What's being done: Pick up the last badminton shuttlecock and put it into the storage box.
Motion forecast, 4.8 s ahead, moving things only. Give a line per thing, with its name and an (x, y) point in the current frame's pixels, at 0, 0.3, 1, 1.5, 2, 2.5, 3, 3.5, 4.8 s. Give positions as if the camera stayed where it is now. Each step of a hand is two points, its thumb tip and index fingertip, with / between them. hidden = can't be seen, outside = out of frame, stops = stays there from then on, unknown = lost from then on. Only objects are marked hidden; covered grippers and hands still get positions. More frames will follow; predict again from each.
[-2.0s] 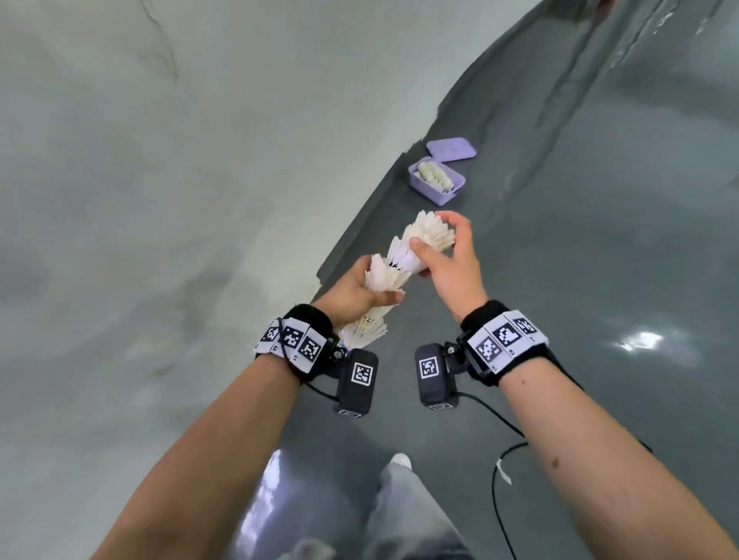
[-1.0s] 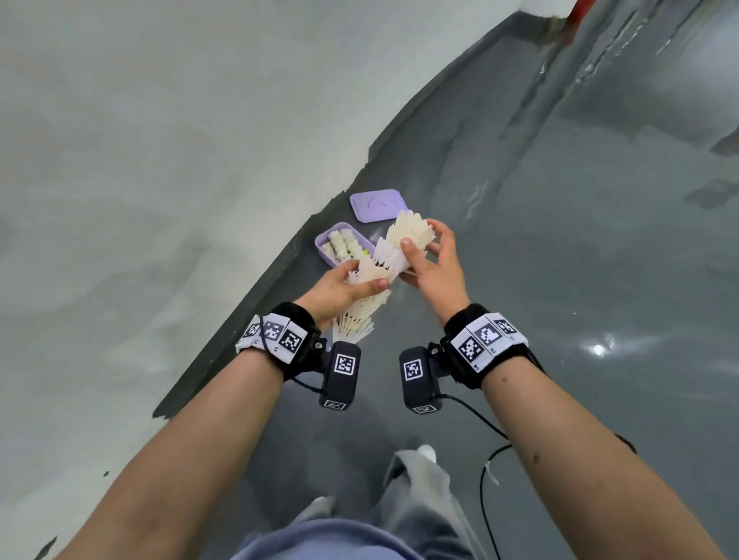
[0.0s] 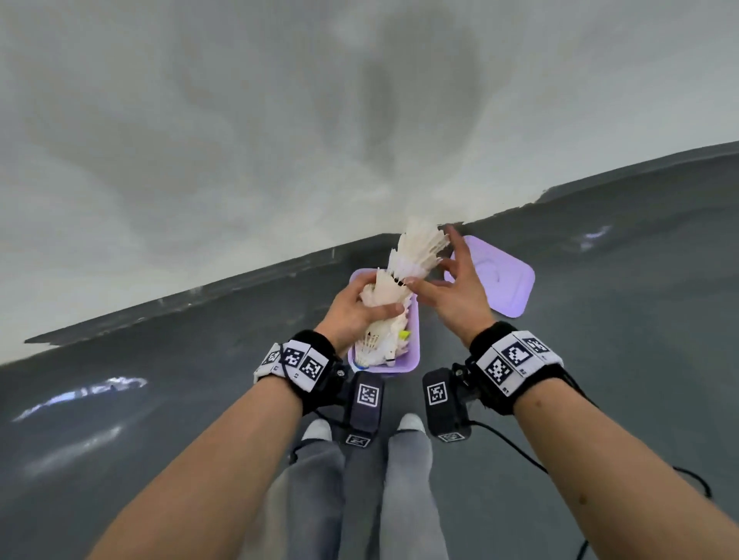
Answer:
long stack of white shuttlecocks: (396, 291) (390, 298) (369, 310) (366, 319) (367, 316) hidden hidden hidden hidden
left hand: (409, 311)/(393, 282) (390, 315)/(388, 291) (375, 320)/(365, 288) (372, 324)/(365, 300) (374, 322)/(365, 296) (309, 302)/(310, 303) outside unknown
right hand: (412, 287)/(444, 233) (400, 290)/(405, 247) (368, 297)/(376, 275) (366, 306)/(362, 288) (367, 303)/(364, 285) (341, 289)/(328, 287) outside unknown

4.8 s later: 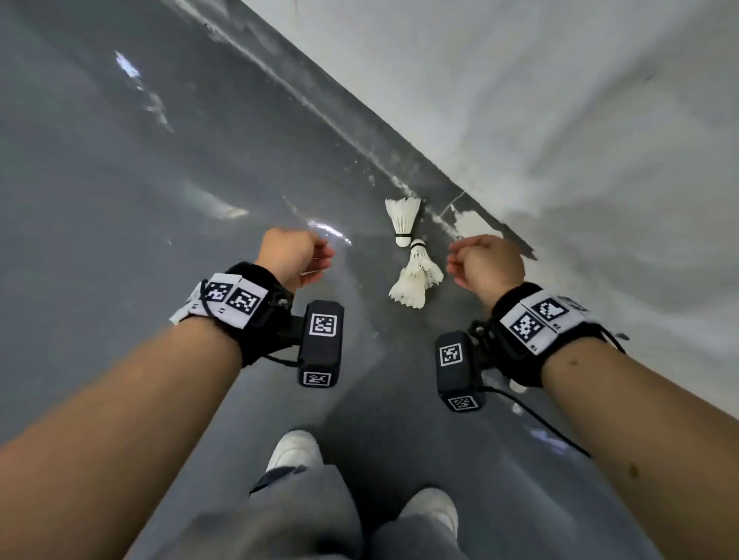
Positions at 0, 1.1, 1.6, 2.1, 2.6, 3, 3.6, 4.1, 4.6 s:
small bunch of white shuttlecocks: (415, 278) (400, 253) (348, 249) (391, 267) (449, 282) (455, 292) (445, 296) (425, 272) (565, 237)
white feather shuttlecock: (403, 219) (403, 219) (403, 210) (416, 231) hidden hidden hidden hidden hidden
white feather shuttlecock: (539, 359) (539, 359) (539, 359) (539, 359) (539, 359) (512, 344) (473, 288) hidden hidden
left hand: (319, 238)/(326, 241) (392, 298)/(428, 256) (344, 276)/(358, 238) (401, 299)/(401, 254) (486, 304)/(473, 280) (494, 320)/(481, 284) (477, 328)/(472, 297) (456, 272)/(450, 263) outside
right hand: (460, 255)/(446, 249) (406, 260)/(389, 276) (397, 240)/(398, 204) (425, 249)/(429, 248) (512, 302)/(515, 291) (516, 338)/(518, 346) (489, 294)/(474, 281) (461, 262)/(453, 241) outside

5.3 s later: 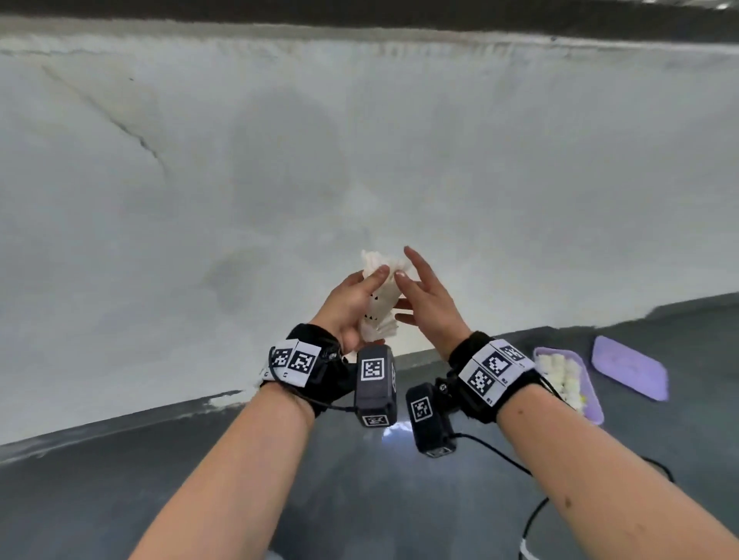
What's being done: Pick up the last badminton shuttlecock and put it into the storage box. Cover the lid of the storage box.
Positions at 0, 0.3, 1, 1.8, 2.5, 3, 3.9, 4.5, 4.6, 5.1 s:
small bunch of white shuttlecocks: (380, 296) (558, 316) (698, 319) (661, 335) (574, 381) (557, 389) stops
left hand: (385, 264)/(373, 274) (589, 292)/(567, 295) (733, 289)/(718, 299) (675, 312)/(668, 318) (579, 368)/(572, 374) (566, 378)/(554, 370) (547, 376)/(544, 377) (541, 367)/(538, 365) (541, 367)/(538, 366) (544, 374)/(538, 377)
right hand: (390, 274)/(395, 248) (599, 304)/(602, 274) (711, 317)/(735, 284) (681, 324)/(678, 303) (582, 373)/(586, 360) (561, 386)/(574, 372) (603, 375)/(604, 373) (589, 376)/(596, 366) (586, 378)/(589, 368) (608, 367)/(608, 366)

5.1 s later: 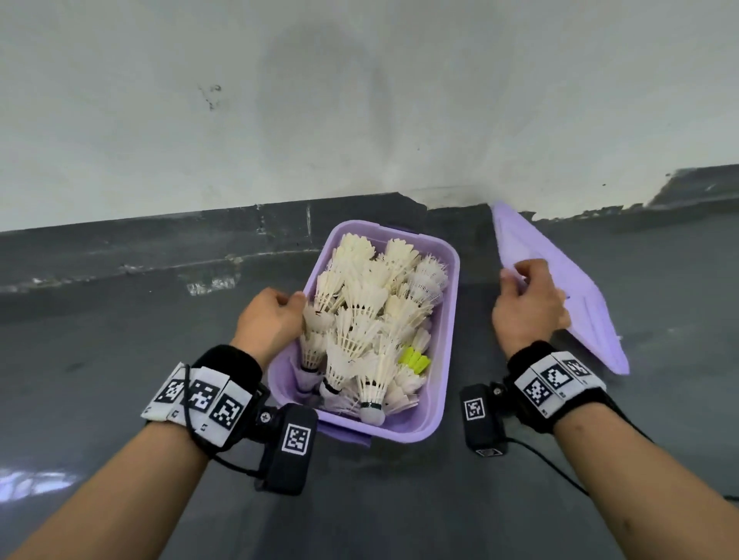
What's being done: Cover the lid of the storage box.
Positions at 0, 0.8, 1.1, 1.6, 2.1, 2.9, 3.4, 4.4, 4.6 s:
purple storage box: (369, 331) (338, 360) (338, 360) (338, 360) (338, 360) (307, 372) (296, 384) (289, 383) (280, 380)
purple box lid with handle: (560, 289) (449, 130) (423, 133) (366, 325) (378, 299) (343, 325) (342, 338) (337, 332) (326, 325)
left hand: (301, 288)/(294, 301) (258, 178)/(261, 172) (277, 180)/(286, 172) (289, 293)/(273, 316) (305, 280)/(292, 300) (276, 274)/(261, 283) (277, 280)/(255, 285) (225, 305)/(215, 339) (187, 289)/(202, 322)
right hand: (509, 273)/(511, 271) outside outside (423, 263)/(463, 247) (422, 251)/(461, 225) (442, 301)/(438, 306) (419, 282)/(433, 271) (424, 284)/(412, 282) (415, 286)/(412, 310)

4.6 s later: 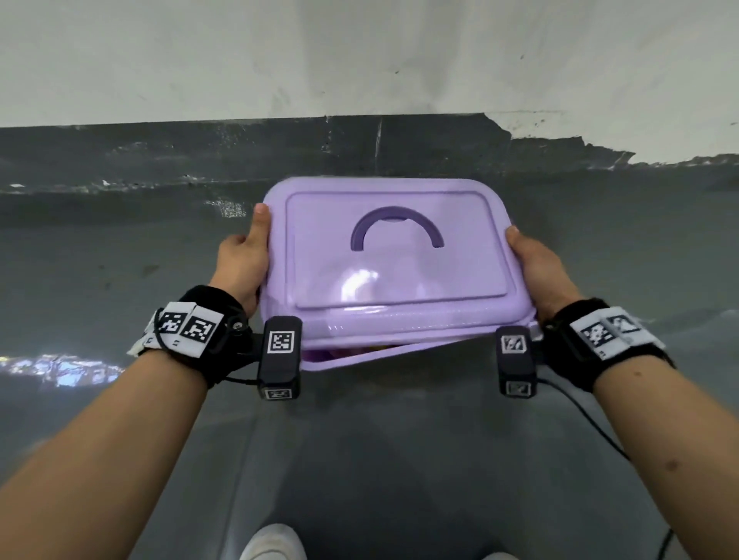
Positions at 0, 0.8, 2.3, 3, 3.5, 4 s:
purple storage box: (396, 289) (398, 280) (394, 270) (397, 268) (318, 178) (296, 130)
purple box lid with handle: (395, 256) (399, 254) (396, 261) (389, 258) (332, 183) (324, 174)
left hand: (267, 200)/(274, 240) (267, 234)/(297, 255) (294, 222)/(262, 246) (282, 213)/(255, 237) (234, 183)/(215, 173) (223, 163)/(206, 150)
right hand: (502, 221)/(489, 249) (510, 218)/(504, 220) (506, 223)/(514, 244) (522, 233)/(512, 249) (424, 184)/(444, 157) (416, 171)/(421, 143)

